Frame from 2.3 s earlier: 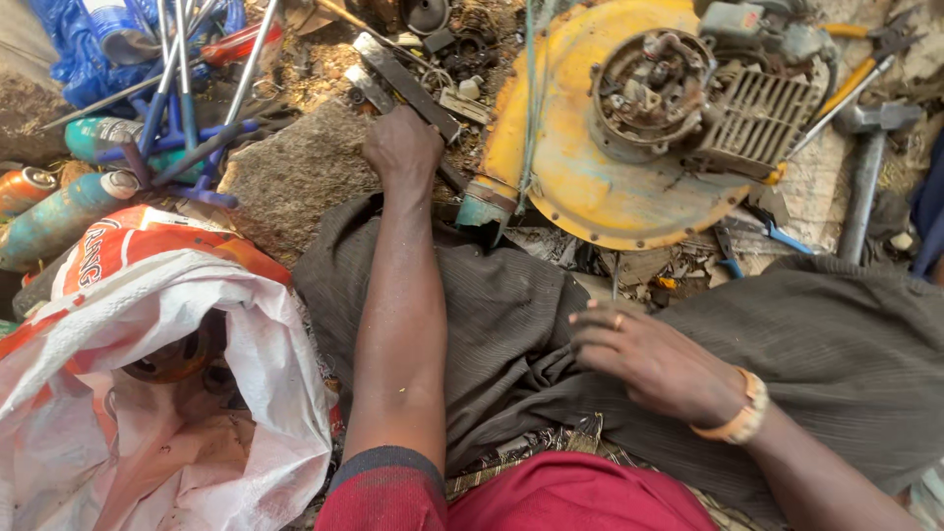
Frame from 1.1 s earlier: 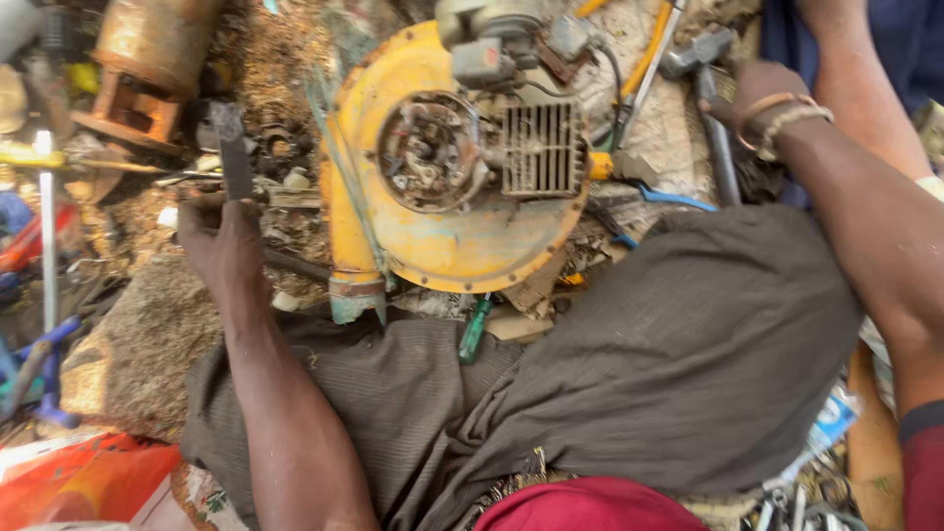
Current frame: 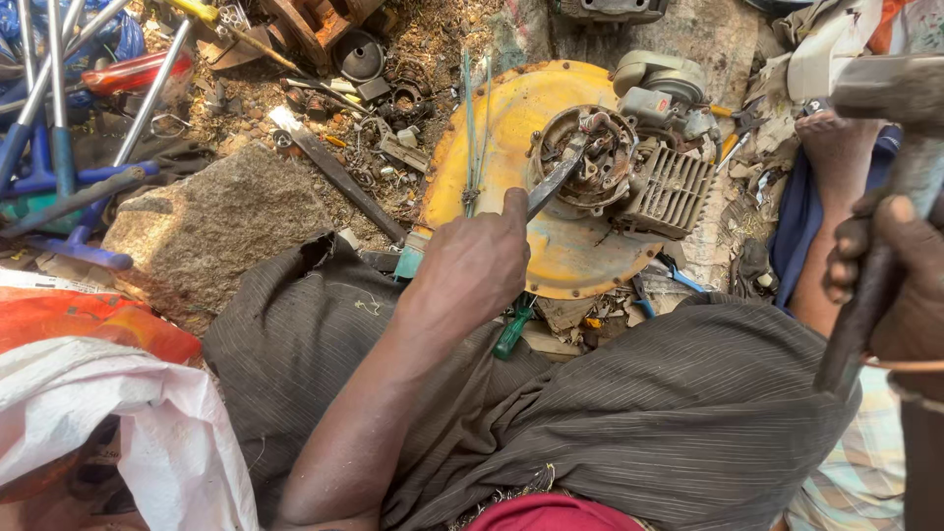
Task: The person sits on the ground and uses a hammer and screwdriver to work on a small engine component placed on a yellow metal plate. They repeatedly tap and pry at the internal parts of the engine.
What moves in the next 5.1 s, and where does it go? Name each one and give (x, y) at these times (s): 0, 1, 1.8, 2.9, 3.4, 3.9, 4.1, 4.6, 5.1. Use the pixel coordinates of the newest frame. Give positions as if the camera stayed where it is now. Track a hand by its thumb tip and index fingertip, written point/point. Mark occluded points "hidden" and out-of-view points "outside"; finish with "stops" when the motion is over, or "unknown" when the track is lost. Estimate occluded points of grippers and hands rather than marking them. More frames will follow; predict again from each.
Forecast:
flat steel chisel: (549, 184) (552, 187) (430, 105) (372, 119) stops
metal-handled hammer: (897, 207) (899, 333) (876, 150) (703, 252) stops
green-handled screwdriver: (519, 320) (519, 320) (519, 320) (507, 346) (681, 139) (677, 101) (692, 100) (711, 138) (677, 124)
left hand: (507, 241)/(504, 213) (514, 246)/(513, 199) (417, 156)/(407, 147) (354, 88)/(336, 78) (570, 162)/(589, 137) (590, 172)/(600, 149) (590, 169)/(601, 149) (593, 181)/(602, 160) (592, 178)/(598, 156)
right hand: (896, 216)/(865, 229) (824, 119)/(816, 130) (836, 169)/(831, 173) (532, 351)/(503, 333) (706, 135)/(710, 102) (729, 110)/(725, 85) (748, 104)/(744, 79) (743, 83)/(743, 72) (668, 101)/(676, 80)

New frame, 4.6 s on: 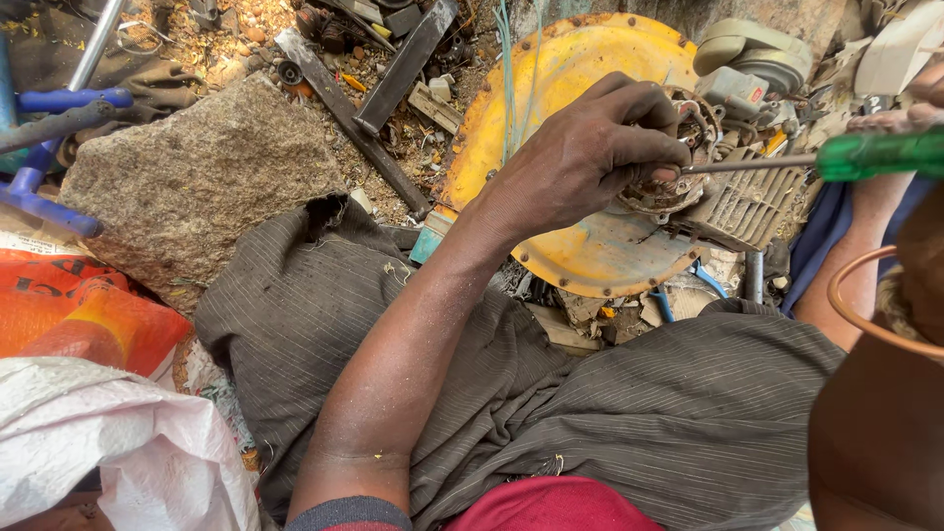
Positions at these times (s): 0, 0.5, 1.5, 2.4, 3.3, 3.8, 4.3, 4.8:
green-handled screwdriver: (833, 158) (816, 139) (748, 154) (823, 120) (840, 84) (849, 122) (822, 95) (913, 116)
left hand: (670, 183)/(685, 159) (673, 181)/(683, 154) (657, 184)/(673, 154) (675, 175)/(683, 147) (678, 169)/(660, 146) (654, 116)/(621, 94) (622, 172)/(632, 147) (624, 190)/(633, 173)
right hand: (901, 100)/(895, 83) (817, 112)/(826, 84) (804, 66)/(832, 25) (884, 7)/outside (732, 116)/(797, 45) (721, 141)/(765, 106) (730, 144)/(748, 122) (829, 148)/(843, 144)

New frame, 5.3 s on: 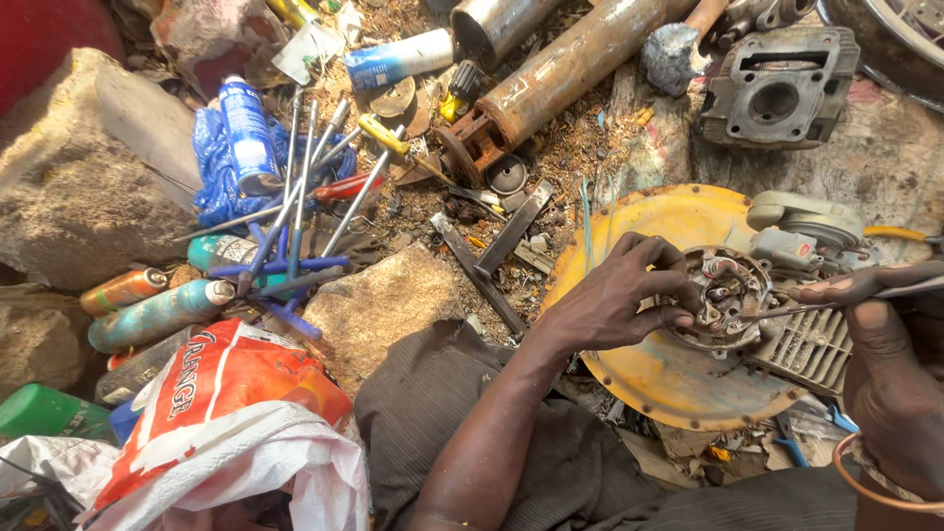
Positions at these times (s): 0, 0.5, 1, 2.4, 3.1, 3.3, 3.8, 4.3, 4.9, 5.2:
green-handled screwdriver: (900, 292) (891, 289) (906, 288) outside outside outside outside outside outside outside
left hand: (687, 331)/(694, 309) (685, 328)/(694, 306) (681, 324)/(692, 306) (670, 331)/(673, 307) (666, 316)/(669, 296) (673, 321)/(670, 297) (683, 330)/(673, 307) (681, 333)/(679, 308) (674, 331)/(679, 312) (686, 337)/(684, 309)
right hand: (870, 306)/(874, 296) (867, 305)/(871, 295) (879, 302)/(864, 302) (929, 313)/outside outside outside outside (941, 308)/outside (930, 314)/outside (912, 302)/outside

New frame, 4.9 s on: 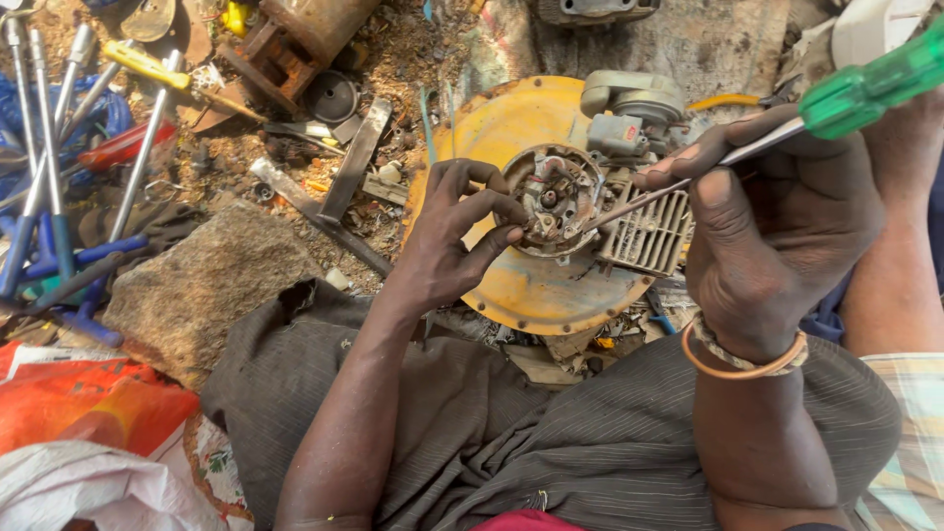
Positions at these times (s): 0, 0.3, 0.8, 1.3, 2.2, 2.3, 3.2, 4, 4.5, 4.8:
green-handled screwdriver: (808, 121) (791, 117) (786, 119) (774, 127) hidden hidden (653, 220) (468, 400) (488, 378) (478, 365)
left hand: (522, 241)/(522, 220) (533, 245)/(527, 216) (537, 244)/(534, 215) (541, 246)/(534, 221) (194, 450)/(185, 427) outside/(32, 522) (562, 245)/(573, 220) (532, 263)/(550, 209) (542, 263)/(562, 166) (542, 258)/(557, 175)
right hand: (715, 175)/(751, 141) (703, 166)/(739, 130) (701, 169)/(730, 150) (698, 173)/(722, 153) unknown

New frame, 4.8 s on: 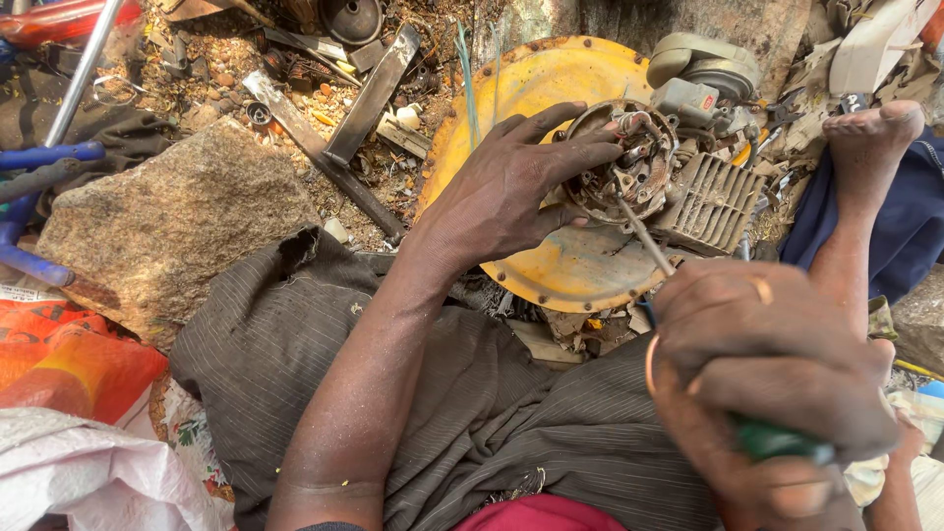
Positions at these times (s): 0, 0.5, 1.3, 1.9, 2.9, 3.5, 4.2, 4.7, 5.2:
green-handled screwdriver: (708, 339) (758, 259) (745, 240) (735, 204) (720, 207) (784, 364) (654, 373) (544, 377) (553, 357)
left hand: (580, 232)/(620, 144) (573, 222)/(630, 156) (593, 242)/(640, 207) (597, 245)/(659, 157) (597, 242)/(655, 158) (647, 324)/(678, 292) (500, 144)/(484, 131) (568, 177)/(568, 106) (600, 163)/(595, 98)
right hand: (754, 471)/(697, 376) outside/(844, 316) (936, 349)/(840, 301) (801, 269)/(773, 271) (761, 214)/(823, 261) (901, 432)/(854, 428) (613, 428)/(634, 428) (513, 493)/(530, 475) (502, 458)/(517, 441)

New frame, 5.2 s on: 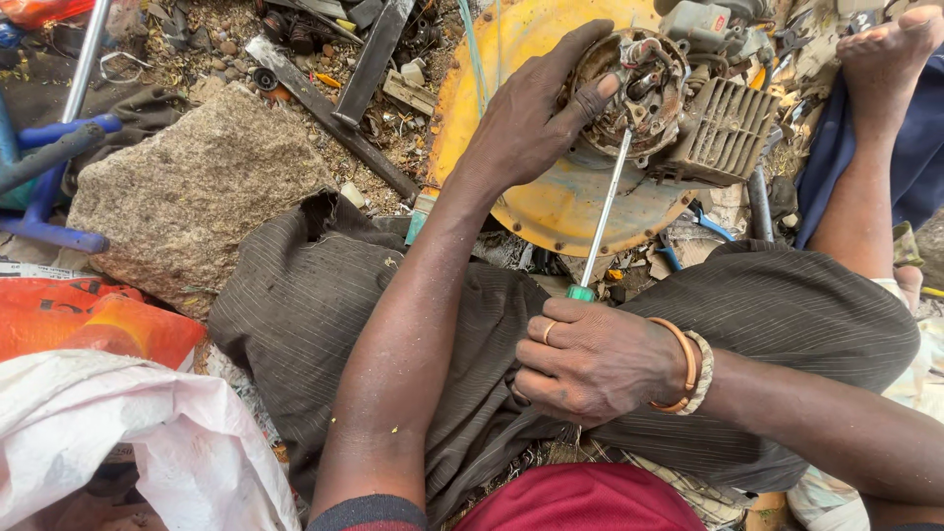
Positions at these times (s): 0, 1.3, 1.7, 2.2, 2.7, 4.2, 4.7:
green-handled screwdriver: (581, 292) (685, 219) (581, 293) (676, 266) (667, 267) (627, 334) (632, 322)
left hand: (613, 90)/(601, 26) (614, 101)/(607, 36) (607, 68)/(609, 40) (607, 80)/(611, 45) (618, 69)/(610, 28) (554, 106)/(565, 87) unknown
right hand: (539, 395)/(553, 376) (673, 370)/(702, 351) (536, 379)/(554, 358) (638, 401)/(666, 374) (626, 400)/(661, 374) (589, 423)/(608, 412) (596, 406)/(615, 403)

